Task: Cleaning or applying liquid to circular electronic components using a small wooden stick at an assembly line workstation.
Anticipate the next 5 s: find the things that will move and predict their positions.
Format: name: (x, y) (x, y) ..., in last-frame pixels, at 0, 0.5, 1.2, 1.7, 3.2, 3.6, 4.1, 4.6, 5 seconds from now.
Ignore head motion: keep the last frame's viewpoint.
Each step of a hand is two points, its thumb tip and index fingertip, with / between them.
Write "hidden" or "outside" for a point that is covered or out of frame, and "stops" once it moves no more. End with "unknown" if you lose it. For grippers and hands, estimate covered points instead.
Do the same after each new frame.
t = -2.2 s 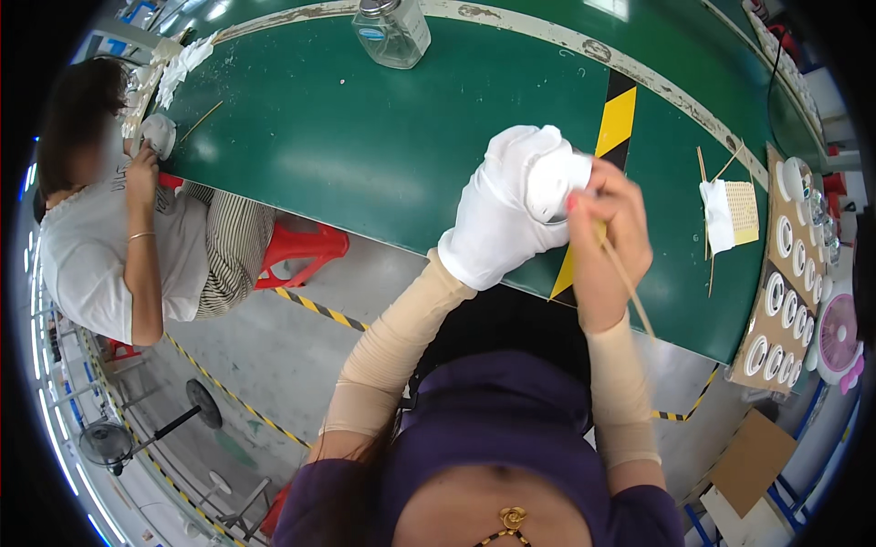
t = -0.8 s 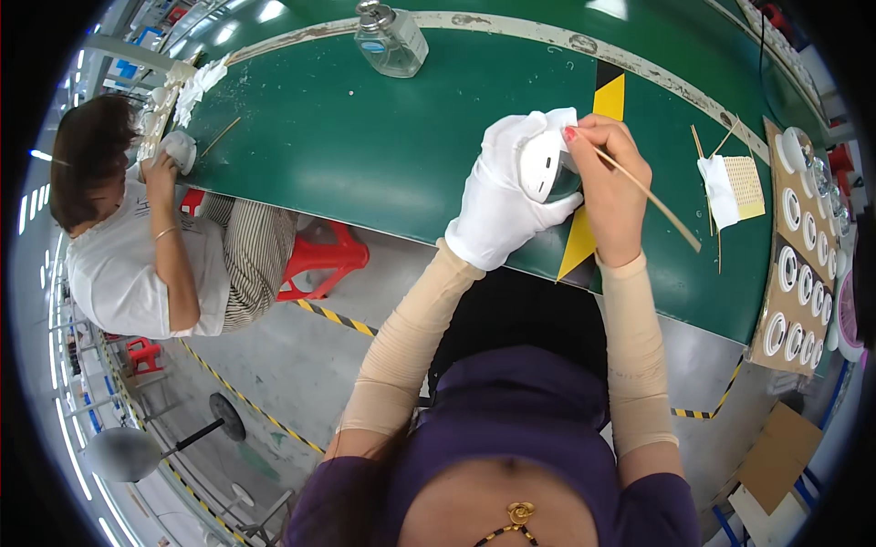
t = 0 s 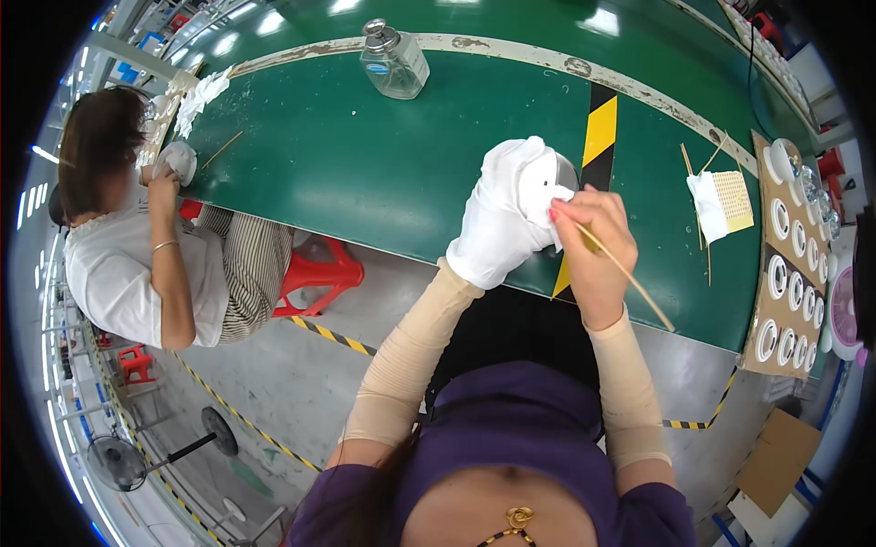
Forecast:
small white wiping cloth: (558, 201) (549, 175) (558, 218) (552, 169) (572, 184) (569, 186) stops
thin wooden stick: (620, 268) (630, 257) (635, 249) (634, 232) (645, 241) (656, 214) (643, 233) (650, 244) (628, 257)
right hand: (556, 210)/(560, 204) (560, 186)/(565, 184) (565, 196)/(562, 192) (561, 180)/(561, 180) (572, 194)/(565, 192) (573, 181)/(567, 175) (568, 195)/(565, 189) (577, 186)/(574, 182) (564, 201)/(560, 198)

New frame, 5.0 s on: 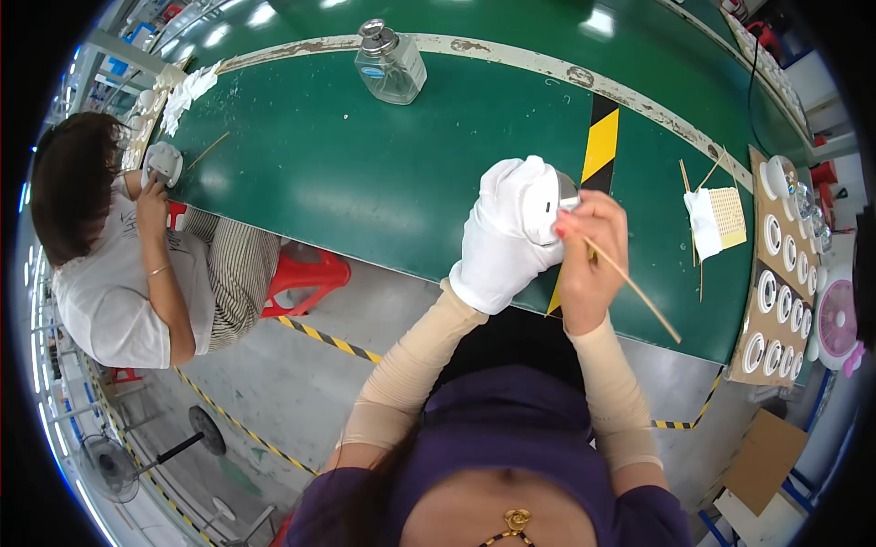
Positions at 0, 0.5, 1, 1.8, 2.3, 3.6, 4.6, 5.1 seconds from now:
small white wiping cloth: (565, 206) (557, 204) (564, 173) (554, 205) (558, 198) (558, 221) (558, 236) (556, 233)
thin wooden stick: (626, 279) (644, 240) (640, 176) (646, 244) (642, 250) (639, 271) (603, 298) (619, 291)
left hand: (566, 231)/(532, 160) (565, 230)/(538, 162) stops
right hand: (563, 220)/(560, 217) (567, 209)/(564, 209) (571, 171)/(567, 169) (569, 204)/(565, 201) (568, 199)/(567, 196) (568, 214)/(565, 213) (555, 235)/(550, 242) (556, 238)/(548, 240)

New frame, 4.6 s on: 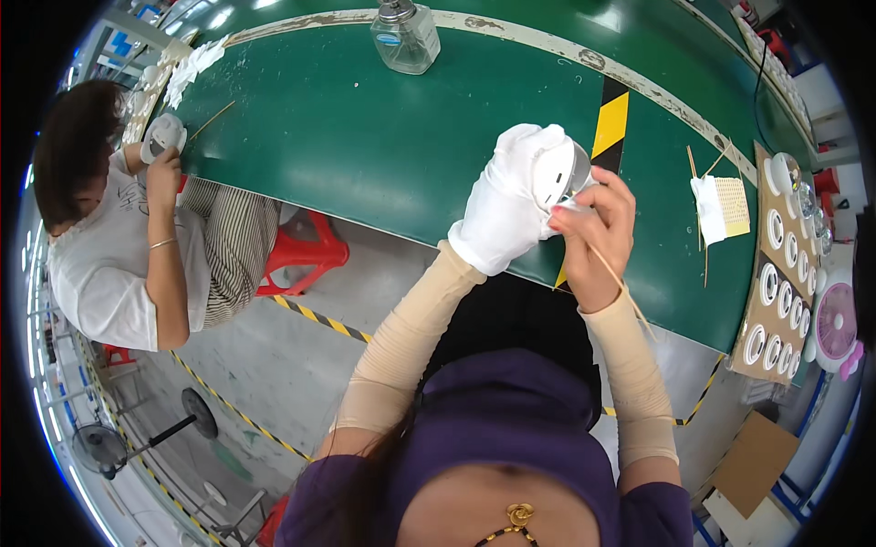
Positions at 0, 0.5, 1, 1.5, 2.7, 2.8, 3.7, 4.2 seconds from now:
small white wiping cloth: (567, 209) (564, 206) (579, 181) (583, 159) (557, 202) (558, 201) (566, 203) (580, 142)
thin wooden stick: (610, 273) (627, 266) (659, 230) (659, 175) (642, 235) (643, 237) (652, 219) (659, 170)
right hand: (563, 209)/(558, 214) (564, 212)/(557, 212) (590, 182)/(584, 181) (585, 152)/(582, 146) (568, 203)/(582, 202) (567, 207)/(581, 206) (576, 194)/(582, 193) (593, 145)/(591, 147)

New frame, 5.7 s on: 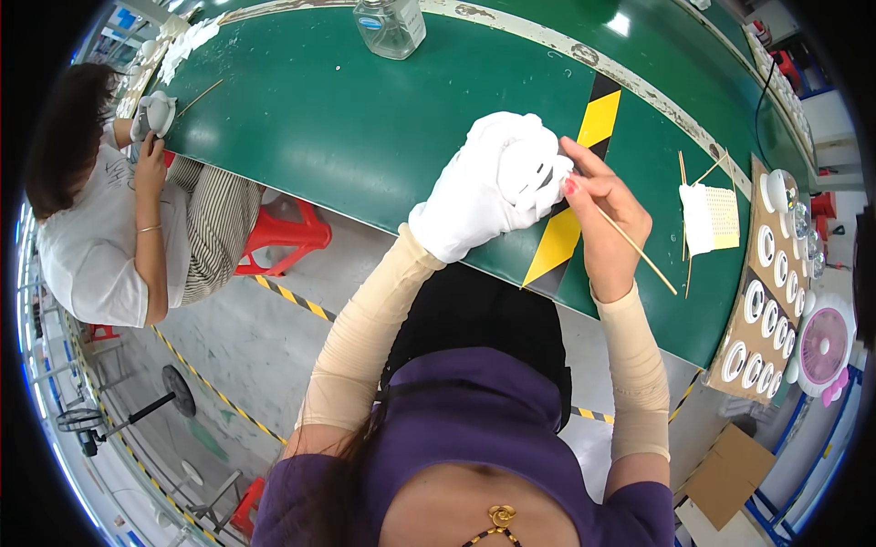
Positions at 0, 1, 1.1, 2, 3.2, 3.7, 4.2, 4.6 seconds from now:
small white wiping cloth: (553, 183) (537, 221) (538, 214) (534, 207) (548, 205) (539, 213) (538, 200) (539, 196)
thin wooden stick: (627, 239) (610, 259) (617, 248) (599, 271) (607, 259) (598, 275) (609, 261) (607, 267)
left hand: (557, 198)/(544, 138) (549, 208)/(535, 131) (550, 211)/(535, 130) (549, 196)/(519, 123) (556, 206)/(532, 133) (552, 203)/(526, 130) stops
right hand: (566, 186)/(565, 181) (536, 216)/(542, 211) (543, 212)/(548, 206) (541, 211)/(546, 214) (558, 193)/(563, 196) (553, 201)/(562, 205) (548, 194)/(557, 200) (549, 188)/(556, 190)

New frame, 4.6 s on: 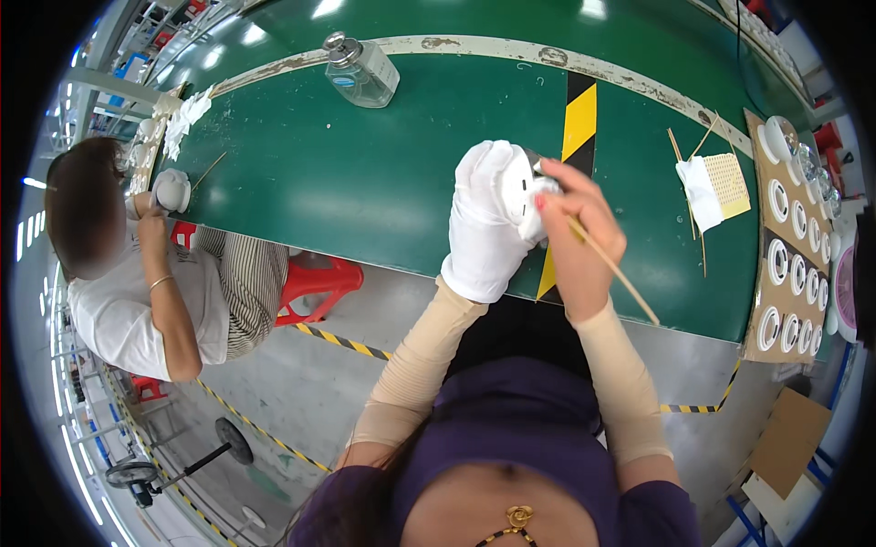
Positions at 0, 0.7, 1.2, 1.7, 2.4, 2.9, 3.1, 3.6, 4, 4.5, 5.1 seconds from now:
small white wiping cloth: (538, 208) (532, 97) (329, 19) (335, 40) (362, 130) (288, 70) (318, 44) (317, 38) (325, 38) stops
thin wooden stick: (610, 265) (617, 88) outside (401, 21) outside (293, 13) (310, 25) outside outside outside outside
left hand: (544, 207)/(501, 145) (539, 209)/(506, 135) (544, 221)/(522, 141) (549, 218)/(525, 139) (547, 216)/(524, 138) (545, 218)/(525, 142) (548, 222)/(522, 140) (356, 59)/(345, 36) (362, 62)/(347, 41) (343, 35)/(344, 39) (344, 66)/(329, 52)
right hand: (539, 201)/(546, 201) (557, 78)/(547, 68) outside (354, 34)/(356, 33) (340, 36)/(343, 38) (325, 51)/(334, 44) (349, 31)/(358, 24) (354, 11)/(355, 10) (348, 14)/(350, 15) (351, 14)/(352, 16) (358, 15)/(362, 15)

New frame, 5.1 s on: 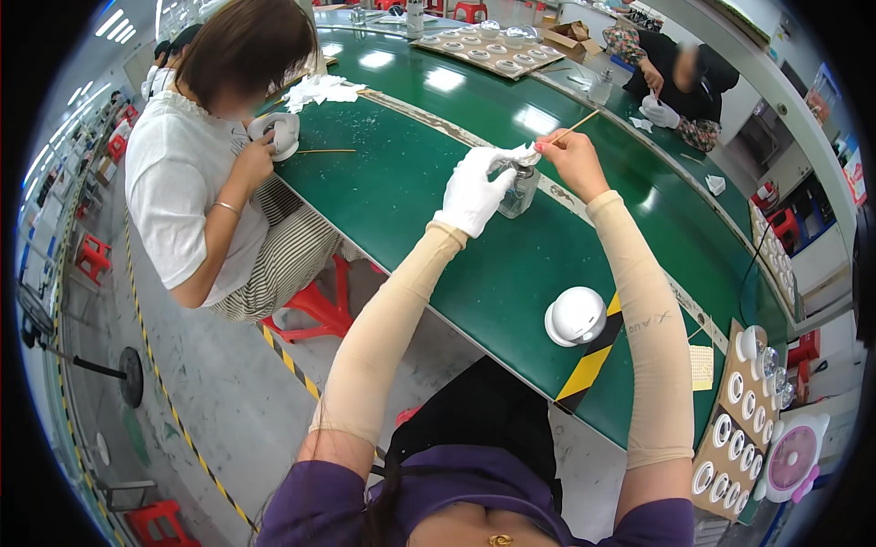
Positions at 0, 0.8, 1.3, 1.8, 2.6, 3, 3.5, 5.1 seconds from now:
small white wiping cloth: (521, 155) (517, 151) (516, 151) (515, 150) (604, 331) (588, 328) (588, 325) (600, 327)
thin wooden stick: (569, 129) (554, 125) (550, 124) (548, 126) (654, 369) (625, 384) (636, 355) (642, 366)
left hand: (509, 173)/(506, 155) (508, 293)/(508, 282) (507, 294)/(508, 282) (507, 294)/(509, 281) (566, 354)/(564, 272) (581, 345)/(587, 288) (585, 348)/(585, 290) (587, 341)/(587, 285)
right hand: (538, 145)/(538, 146) (531, 144)/(529, 146) (526, 146)/(523, 146) (523, 150)/(521, 149) (614, 340)/(615, 332) (587, 339)/(595, 331) (591, 333)/(597, 325) (603, 328)/(602, 327)

